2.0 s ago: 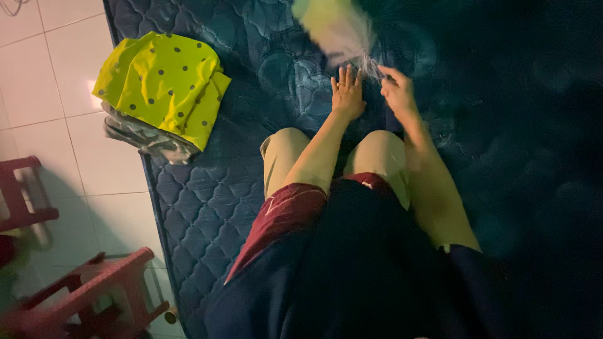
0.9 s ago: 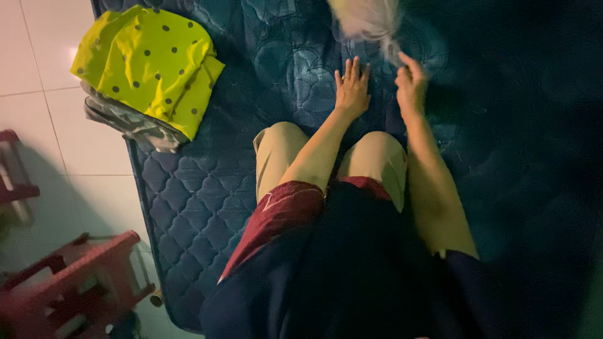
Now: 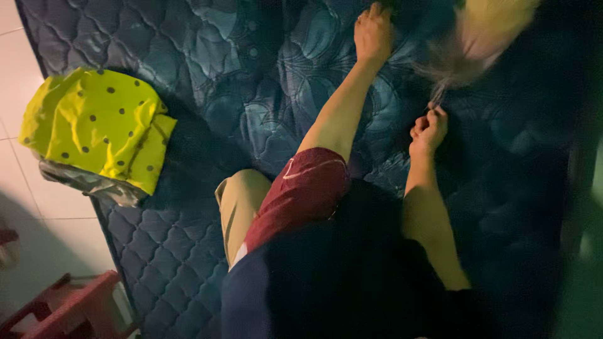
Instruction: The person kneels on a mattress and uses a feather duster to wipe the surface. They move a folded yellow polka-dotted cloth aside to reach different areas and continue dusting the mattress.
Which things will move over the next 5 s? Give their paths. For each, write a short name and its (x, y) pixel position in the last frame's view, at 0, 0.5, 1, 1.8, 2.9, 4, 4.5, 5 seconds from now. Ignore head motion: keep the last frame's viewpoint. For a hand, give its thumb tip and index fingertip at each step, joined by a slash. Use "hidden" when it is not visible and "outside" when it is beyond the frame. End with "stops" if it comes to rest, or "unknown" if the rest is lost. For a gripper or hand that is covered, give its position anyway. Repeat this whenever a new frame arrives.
pastel feather duster: (476, 42) (468, 49) (458, 37) (262, 69) (290, 53) (430, 117) (361, 94) (501, 212)
left hand: (386, 20)/(389, 10) (387, 26)/(389, 20) (355, 79)/(353, 75) (312, 125)/(294, 99) (309, 119)/(292, 93) (329, 141)/(321, 108) (332, 143)/(324, 110) (343, 149)/(338, 116)
right hand: (433, 111)/(430, 103) (427, 113)/(427, 106) (428, 106)/(426, 99) (318, 124)/(313, 114) (319, 100)/(315, 87) (393, 142)/(402, 135) (380, 144)/(377, 134) (448, 205)/(449, 197)

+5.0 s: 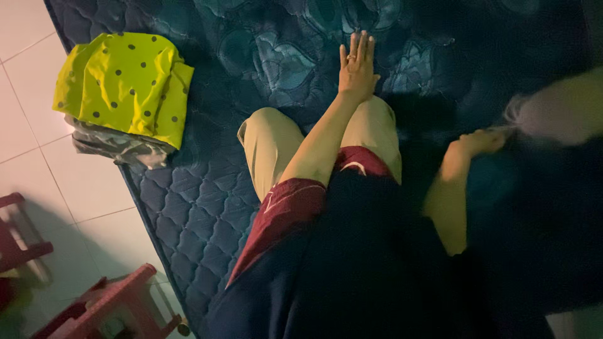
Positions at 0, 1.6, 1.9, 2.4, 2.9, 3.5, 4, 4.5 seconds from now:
pastel feather duster: (558, 113) (545, 73) (554, 88) (465, 34) outside (289, 23) outside (281, 27)
left hand: (378, 76)/(371, 37) (387, 84)/(387, 44) (401, 89)/(411, 50) (401, 87)/(411, 45) (362, 61)/(356, 26) (324, 56)/(306, 42) (306, 55)/(287, 37) (272, 75)/(255, 68)
right hand: (496, 121)/(494, 115) (505, 113)/(496, 107) (483, 117)/(483, 111) (455, 84)/(449, 77) (470, 16)/(467, 11) (340, 51)/(335, 45) outside (327, 51)/(320, 46)

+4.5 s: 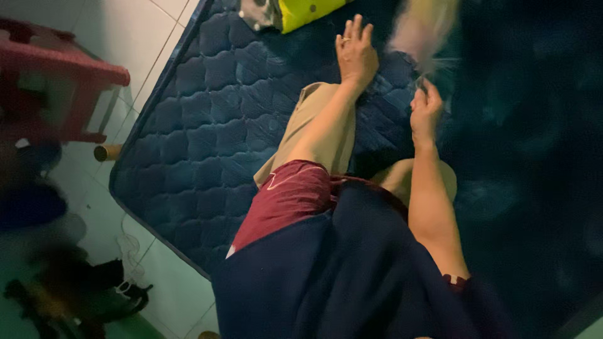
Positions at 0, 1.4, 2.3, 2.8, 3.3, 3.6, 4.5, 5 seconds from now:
pastel feather duster: (424, 28) (478, 28) (483, 26) (476, 41) (474, 51) (490, 30) (430, 66) (438, 63)
folded yellow polka-dot and grey cloth stack: (290, 11) outside outside outside outside outside hidden hidden
left hand: (369, 46)/(367, 22) outside outside unknown
right hand: (420, 92)/(421, 80) (419, 92)/(429, 81) (419, 90)/(428, 81) (412, 101)/(423, 95) (411, 105)/(420, 100) (433, 95)/(440, 87) (406, 94)/(407, 87) (430, 95)/(435, 85)

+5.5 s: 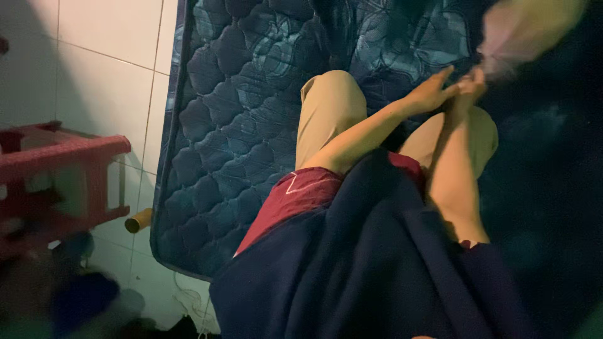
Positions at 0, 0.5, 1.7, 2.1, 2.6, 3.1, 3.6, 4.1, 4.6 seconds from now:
pastel feather duster: (523, 30) (351, 11) outside outside outside outside outside outside outside
left hand: (459, 86)/(449, 64) (399, 57)/(372, 44) (458, 42)/(433, 23) (402, 28)/(384, 20) (450, 34)/outside (409, 35)/(390, 10) (393, 10)/outside (409, 17)/outside (367, 25)/(344, 9)
right hand: (481, 68)/(475, 67) (388, 57)/(380, 54) (479, 22)/(482, 12) (394, 28)/(388, 21) (478, 16)/(488, 10) (408, 25)/(404, 25) (385, 3)/outside (404, 2)/outside (349, 24)/(347, 16)

